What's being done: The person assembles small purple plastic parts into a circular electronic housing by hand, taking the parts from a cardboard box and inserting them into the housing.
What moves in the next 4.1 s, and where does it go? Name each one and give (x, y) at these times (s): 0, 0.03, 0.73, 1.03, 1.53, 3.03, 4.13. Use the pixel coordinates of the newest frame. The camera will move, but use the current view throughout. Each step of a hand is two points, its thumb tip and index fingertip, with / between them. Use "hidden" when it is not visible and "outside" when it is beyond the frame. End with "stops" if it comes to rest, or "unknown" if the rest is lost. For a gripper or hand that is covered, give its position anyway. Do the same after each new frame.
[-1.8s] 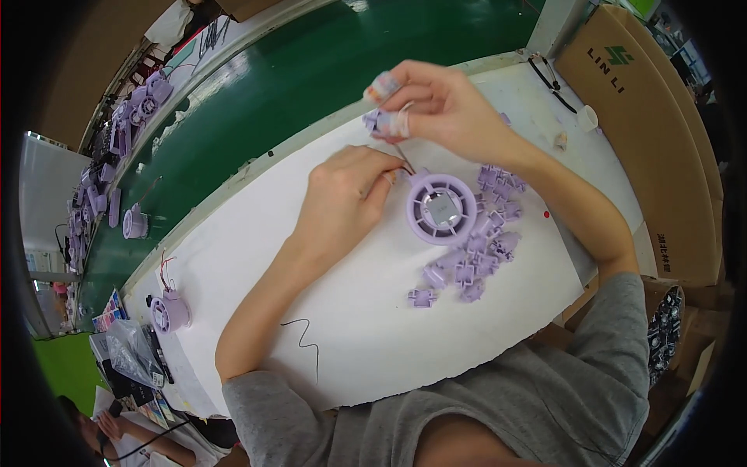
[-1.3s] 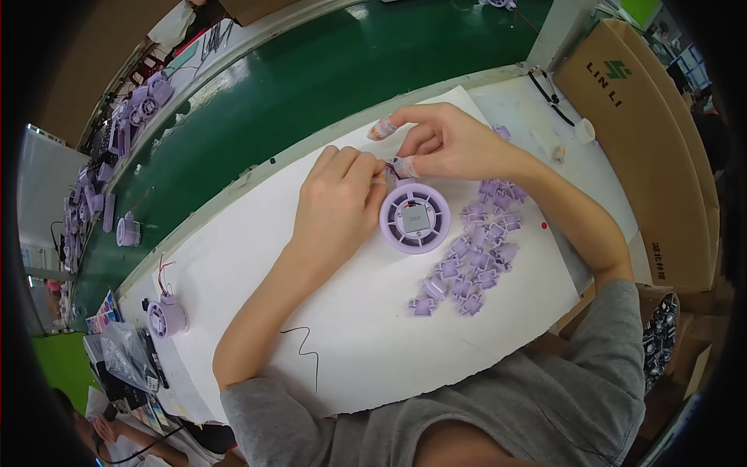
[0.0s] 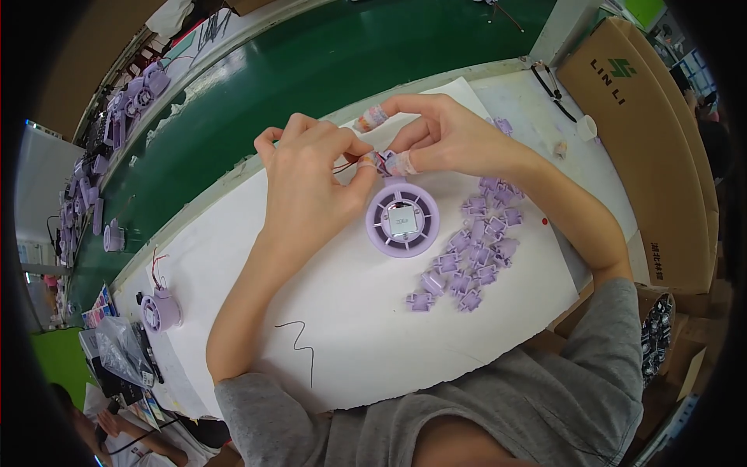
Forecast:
round purple fan housing with wires: (402, 219) (402, 219) (386, 221) (383, 217) (383, 213) (405, 217) (426, 213)
small purple plastic hinge piece: (384, 162) (385, 162) (388, 165) (383, 161) (379, 159) (406, 167) (398, 163)
left hand: (360, 163)/(360, 159) (361, 164)/(360, 160) (369, 165)/(365, 159) (368, 156)/(370, 152) (347, 149)/(349, 128) (373, 174)/(370, 170) (362, 167)/(363, 158)
right hand: (401, 165)/(371, 129) (401, 167)/(370, 130) (386, 174)/(363, 120) (390, 166)/(364, 109) (392, 164)/(373, 118) (418, 175)/(391, 156) (404, 172)/(400, 166)

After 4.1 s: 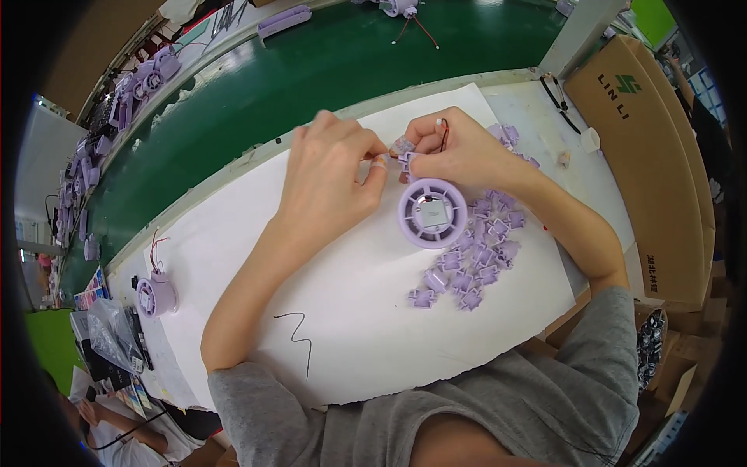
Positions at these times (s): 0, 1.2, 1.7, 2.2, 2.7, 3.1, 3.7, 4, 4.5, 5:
round purple fan housing with wires: (432, 212) (414, 184) (427, 186) (426, 188) (414, 184) (411, 184) (411, 183) (387, 161) (185, 141) (161, 145)
small purple plastic hinge piece: (407, 161) (410, 134) (422, 140) (423, 144) (419, 137) (428, 135) (415, 128) (382, 120) hidden hidden
round purple fan housing with wires: (403, 6) (403, 6) (403, 6) (403, 6) (403, 6) (403, 6) (403, 6) (403, 6) (403, 6) (248, 42)
left hand: (372, 163)/(373, 154) (391, 221)/(391, 146) (382, 216)/(401, 146) (384, 214)/(401, 147) (404, 200)/(400, 140) (403, 202)/(408, 135) (404, 199)/(432, 126) (386, 182)/(383, 108) (193, 150)/(194, 124) (270, 48)/(233, 40)
right hand: (413, 171)/(408, 165) (425, 137)/(405, 109) (443, 143)/(425, 124) (444, 147)/(417, 122) (430, 142)/(417, 126) (439, 143)/(422, 122) (431, 151)/(418, 143) (438, 125)/(430, 124) (433, 123)/(424, 108) (442, 129)/(426, 113)

